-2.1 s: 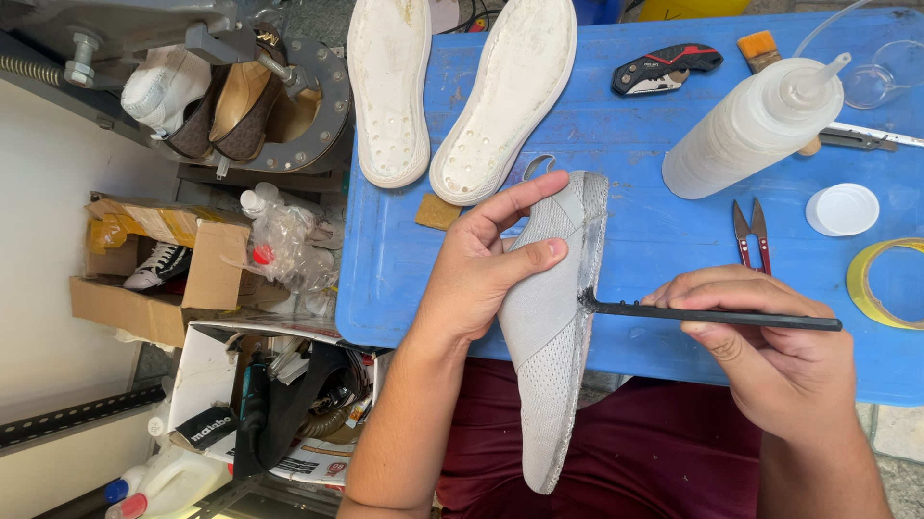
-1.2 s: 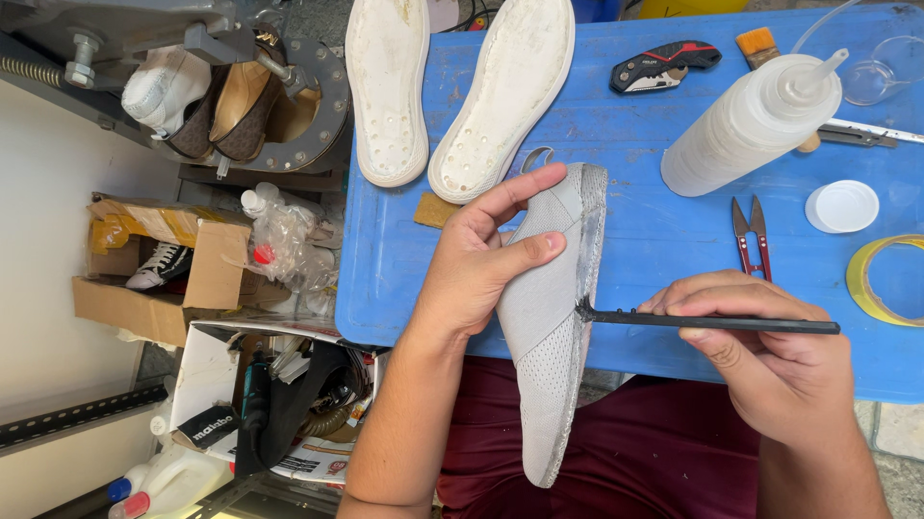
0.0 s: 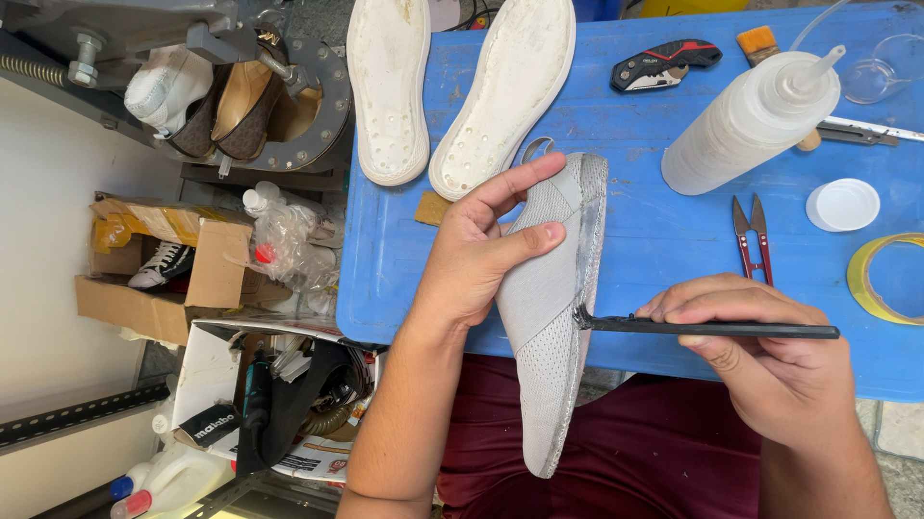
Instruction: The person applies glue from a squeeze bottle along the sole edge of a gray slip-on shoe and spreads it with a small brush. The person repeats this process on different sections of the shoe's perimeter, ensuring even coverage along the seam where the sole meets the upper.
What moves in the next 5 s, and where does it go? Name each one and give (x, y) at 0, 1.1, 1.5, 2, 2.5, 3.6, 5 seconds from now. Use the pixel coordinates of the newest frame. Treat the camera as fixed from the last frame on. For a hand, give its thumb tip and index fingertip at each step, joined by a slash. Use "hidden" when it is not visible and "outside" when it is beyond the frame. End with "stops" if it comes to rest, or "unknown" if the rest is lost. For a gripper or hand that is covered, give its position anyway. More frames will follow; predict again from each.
gray slip-on shoe: (549, 304) (550, 301) (551, 299) (552, 299) (551, 295) (553, 285) (557, 290)
small black brush: (707, 329) (721, 342) (719, 321) (713, 330) (711, 337) (709, 360) (724, 317)
left hand: (564, 234)/(559, 161) (563, 230)/(556, 158) (565, 230)/(560, 158) (566, 230)/(561, 157) (567, 227)/(560, 151) stops
right hand: (692, 338)/(680, 323) (710, 351)/(693, 334) (697, 326)/(690, 309) (694, 339)/(686, 325) (694, 346)/(683, 331) (690, 368)/(676, 352) (697, 310)/(691, 298)

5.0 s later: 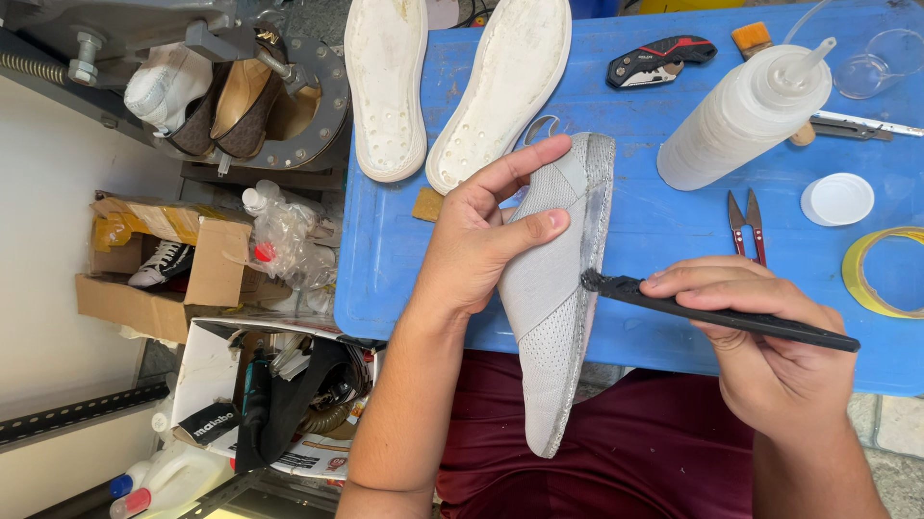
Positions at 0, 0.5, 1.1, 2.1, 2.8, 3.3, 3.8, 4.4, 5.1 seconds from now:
gray slip-on shoe: (553, 287) (552, 280) (537, 263) (548, 229) (519, 227) (565, 240) (601, 231) stops
small black brush: (718, 313) (716, 350) (795, 361) (705, 301) (741, 225) (726, 231) (888, 321) (871, 320) (868, 334)
translucent glue squeeze bottle: (741, 121) (741, 121) (741, 121) (741, 121) (741, 121) (782, 153) outside (902, 251) (895, 267)
left hand: (567, 220)/(559, 145) (564, 213)/(558, 136) (543, 192)/(526, 125) (517, 235)/(436, 182) (495, 252)/(430, 227) (537, 244)/(474, 207) (573, 235)/(516, 193) (569, 236)/(514, 192) (566, 230)/(513, 189)
right hand: (691, 306)/(685, 294) (691, 348)/(683, 333) (792, 377)/(776, 349) (624, 320)/(641, 290) (845, 124)/(745, 179) (880, 107)/(774, 109) outside/(849, 237) outside/(865, 220) (920, 314)/(848, 237)

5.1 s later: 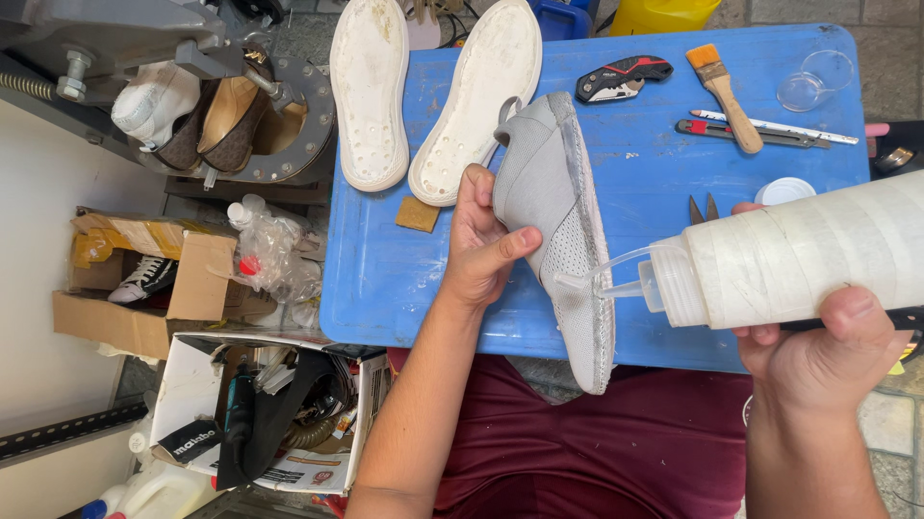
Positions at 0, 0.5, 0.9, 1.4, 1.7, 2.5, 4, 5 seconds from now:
gray slip-on shoe: (563, 234) (560, 230) (562, 230) (560, 229) (558, 225) (555, 222) (545, 225) (544, 227)
small black brush: (806, 324) (805, 338) (806, 333) (814, 348) (815, 358) hidden (683, 290) (751, 264)
translucent glue squeeze bottle: (808, 257) (808, 271) (809, 265) (808, 284) (806, 293) (807, 311) (707, 219) (695, 138)
left hand: (535, 235)/(486, 199) (532, 228)/(483, 193) (535, 227)/(486, 191) (532, 224)/(483, 189) (530, 220)/(482, 187) (525, 210)/(479, 181) (511, 211)/(472, 183) (522, 220)/(476, 187)
right hand: (843, 302)/(787, 237) (848, 315)/(783, 249) (857, 311)/(782, 245) (840, 324)/(795, 254) (839, 337)/(786, 268) (830, 359)/(779, 281) (775, 192)/(698, 193) (847, 237)/(739, 228)

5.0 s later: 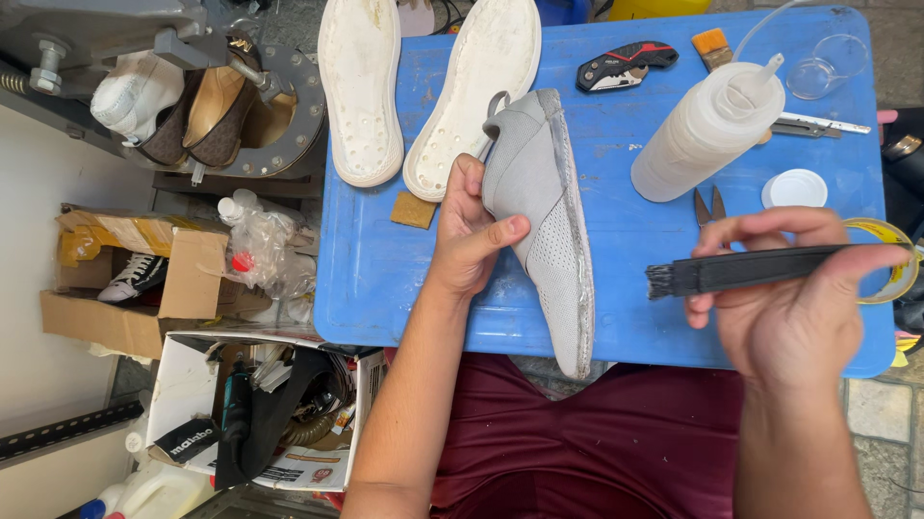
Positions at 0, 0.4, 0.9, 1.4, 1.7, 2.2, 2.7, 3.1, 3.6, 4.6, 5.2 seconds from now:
small black brush: (765, 268) (771, 267) (729, 282) (718, 288) (721, 294) (727, 300) (743, 307) (735, 302) (733, 307) (736, 322) (741, 332)
left hand: (524, 222)/(476, 187) (529, 231)/(478, 191) (534, 229)/(481, 192) (535, 228)/(483, 190) (535, 227)/(483, 189) (535, 225)/(482, 187) (535, 225)/(482, 185) (538, 222)/(485, 182) (537, 218)/(486, 181) (537, 207)/(486, 174) (538, 201)/(487, 172)
right hand: (869, 241)/(753, 230) (728, 274)/(742, 251) (694, 287)/(704, 266) (683, 296)/(688, 275) (687, 301)/(690, 283) (695, 310)/(696, 293) (722, 313)/(723, 301) (713, 305)/(715, 299) (715, 314)/(709, 307) (717, 325)/(715, 325) (720, 338)/(716, 334)

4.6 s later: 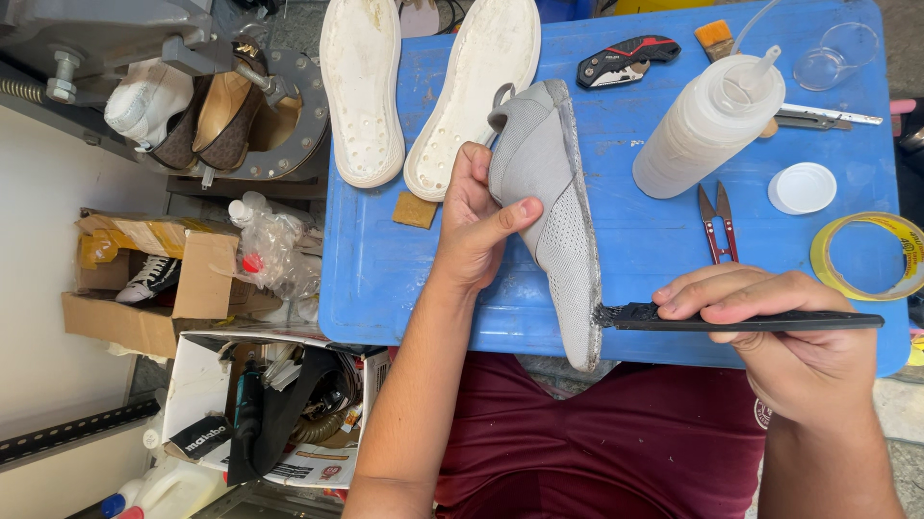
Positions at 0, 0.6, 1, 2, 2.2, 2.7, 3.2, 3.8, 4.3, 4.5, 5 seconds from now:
gray slip-on shoe: (553, 218) (554, 217) (557, 215) (562, 212) (562, 213) (565, 210) (568, 213) (580, 215) (589, 212) (589, 213) (596, 216)
small black brush: (738, 320) (742, 331) (776, 331) (761, 342) (765, 342) (789, 347) (786, 324) (801, 330) (814, 348) (808, 370) (823, 344)
left hand: (535, 205)/(484, 173) (536, 199)/(486, 171) (538, 197)/(491, 167) (542, 187)/(498, 155) (544, 181)/(501, 154) (539, 175)/(499, 151) (547, 175)/(501, 153) (551, 165)/(506, 146) (555, 154)/(504, 141) stops
right hand: (718, 324)/(716, 323) (721, 337)/(717, 333) (752, 336)/(754, 324) (739, 341)/(742, 334) (740, 339)/(747, 334) (766, 349)/(773, 340) (771, 327)/(777, 318) (782, 340)/(793, 328) (793, 346)/(812, 341) (785, 362)/(809, 355) (820, 346)/(836, 350)

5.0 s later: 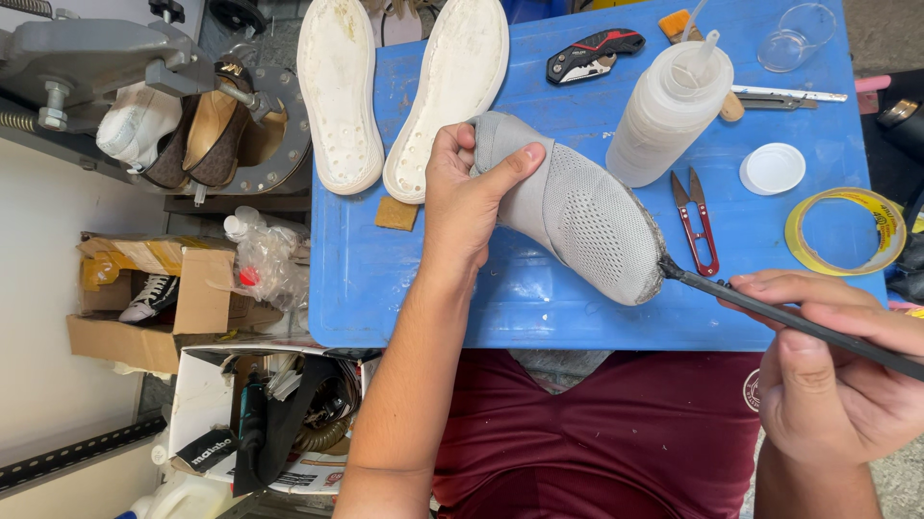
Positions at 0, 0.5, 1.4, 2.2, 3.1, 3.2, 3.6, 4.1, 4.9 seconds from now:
gray slip-on shoe: (573, 208) (575, 212) (585, 216) (584, 215) (583, 221) (582, 221) (582, 224) stops
small black brush: (801, 323) (799, 336) (800, 341) (805, 337) (802, 336) (801, 336) (801, 335) (807, 330) (804, 376)
left hand: (534, 149)/(484, 140) (538, 149)/(486, 138) (546, 146)/(495, 132) (550, 148)/(520, 146) (552, 152)/(529, 139) (551, 152)/(530, 140) (552, 157)/(532, 141) (555, 159)/(536, 145) (562, 159)/(536, 145)
right hand: (798, 325)/(815, 328) (785, 332)/(812, 333) (793, 338)/(816, 332) (796, 334)/(821, 328) (794, 337)/(819, 332) (791, 336)/(816, 331) (781, 331)/(814, 325) (778, 330)/(794, 330) (772, 361)/(812, 363)

